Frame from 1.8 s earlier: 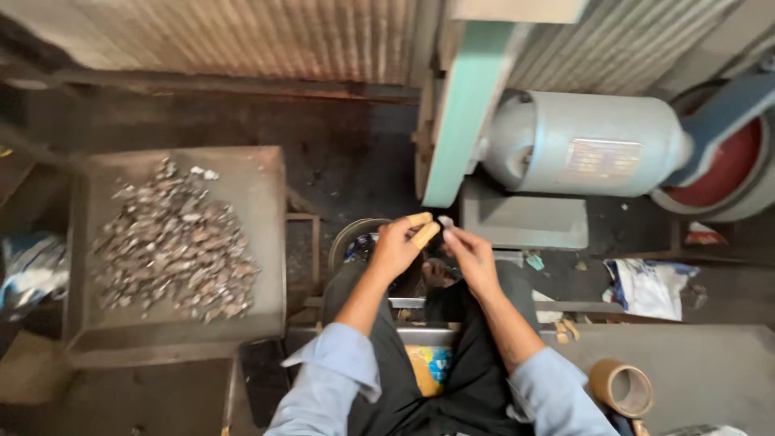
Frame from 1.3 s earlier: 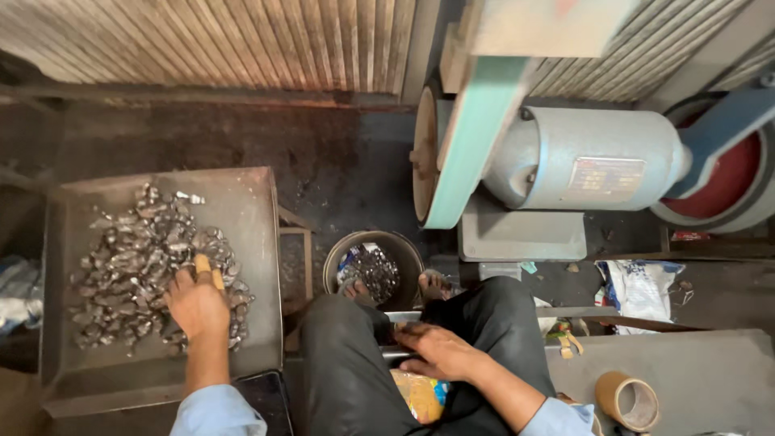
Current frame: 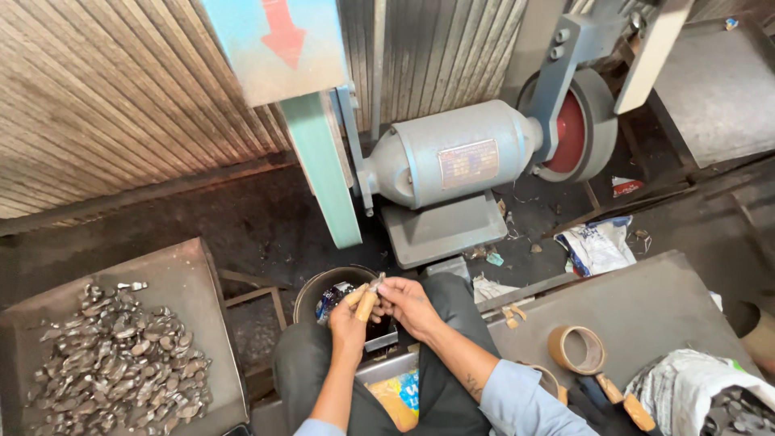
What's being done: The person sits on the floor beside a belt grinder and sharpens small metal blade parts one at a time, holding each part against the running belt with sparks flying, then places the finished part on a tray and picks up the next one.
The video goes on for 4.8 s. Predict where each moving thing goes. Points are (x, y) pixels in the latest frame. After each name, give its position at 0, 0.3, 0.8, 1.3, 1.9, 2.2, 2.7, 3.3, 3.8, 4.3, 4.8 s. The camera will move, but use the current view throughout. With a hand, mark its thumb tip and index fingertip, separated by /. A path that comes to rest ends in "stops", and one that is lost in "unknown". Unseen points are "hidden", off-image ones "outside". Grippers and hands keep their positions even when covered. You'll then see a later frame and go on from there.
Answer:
small metal blade part: (377, 283) (373, 251) (383, 245) hidden hidden hidden hidden hidden hidden hidden hidden
small metal blade part: hidden hidden hidden hidden (251, 305) (377, 301) (373, 272) (377, 255) (376, 250) hidden hidden
small metal blade part: hidden hidden hidden hidden (183, 297) (183, 297) (183, 297) (183, 297) (183, 297) (265, 295) (349, 293)
left hand: (371, 295)/(373, 285) (370, 262)/(375, 254) (380, 253)/(381, 243) (178, 327)/(157, 314) (250, 331)/(238, 324) (372, 318)/(367, 300) (370, 287)/(373, 277) (371, 266)/(375, 256) (372, 258)/(379, 255) (213, 285)/(198, 281) (358, 295)/(353, 291)
right hand: (382, 286)/(378, 291) (377, 250)/(371, 254) (390, 248)/(382, 248) (364, 348)/(357, 324) (345, 342)/(339, 333) (372, 306)/(365, 312) (379, 278)/(371, 281) (380, 257)/(374, 257) (378, 250)/(372, 254) (373, 339)/(370, 321) (372, 292)/(365, 292)

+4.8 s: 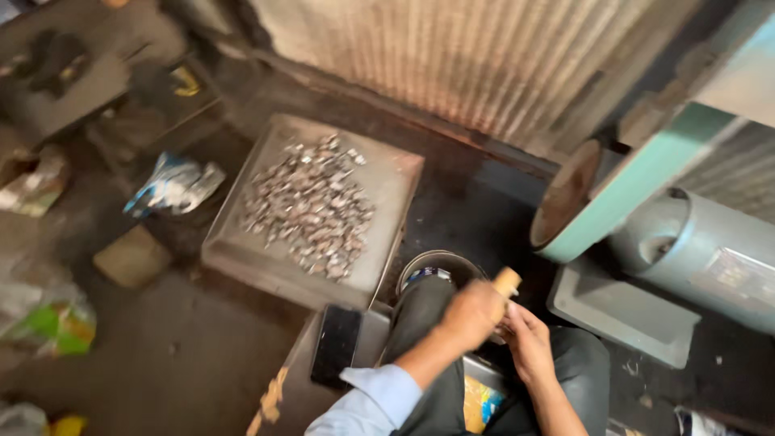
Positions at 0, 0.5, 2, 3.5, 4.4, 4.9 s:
small metal blade part: (511, 297) (535, 323) hidden hidden hidden hidden
left hand: (503, 303)/(499, 297) (511, 327)/(520, 324) (374, 217)/(375, 200) (526, 285)/(535, 282) (360, 203)/(361, 192) (359, 194)/(361, 189)
right hand: (508, 310)/(498, 305) (528, 329)/(516, 321) (469, 343)/(475, 323) (547, 283)/(534, 284) (487, 332)/(491, 320) (463, 362)/(467, 342)

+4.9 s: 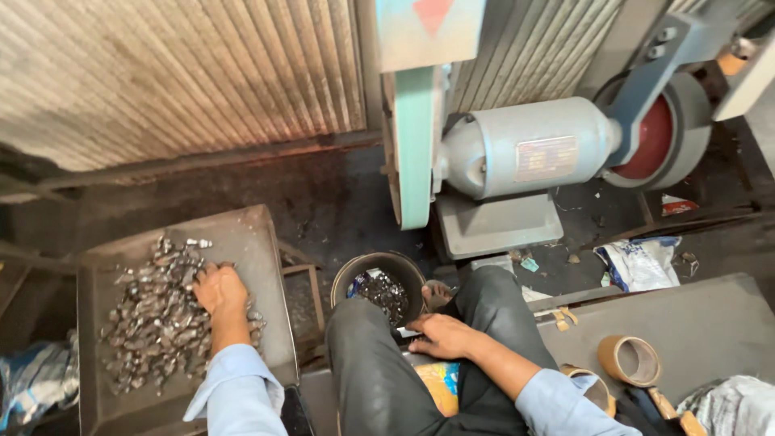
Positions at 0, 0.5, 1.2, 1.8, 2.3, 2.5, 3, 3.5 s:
small metal blade part: hidden (396, 285) (427, 238) (431, 237) hidden hidden hidden hidden
small metal blade part: hidden hidden hidden hidden hidden (403, 278) (426, 253) (424, 237)
left hand: (229, 269)/(229, 262) (380, 292)/(381, 281) (419, 250)/(425, 243) (419, 244)/(416, 233) (286, 282)/(271, 268) (398, 284)/(391, 271) (417, 262)/(418, 253) (420, 246)/(425, 242)
right hand: (412, 349)/(407, 328) (405, 298)/(395, 285) (433, 239)/(423, 243) (433, 244)/(427, 245) (393, 338)/(388, 319) (409, 284)/(402, 294) (430, 255)/(422, 258) (427, 238)/(420, 242)

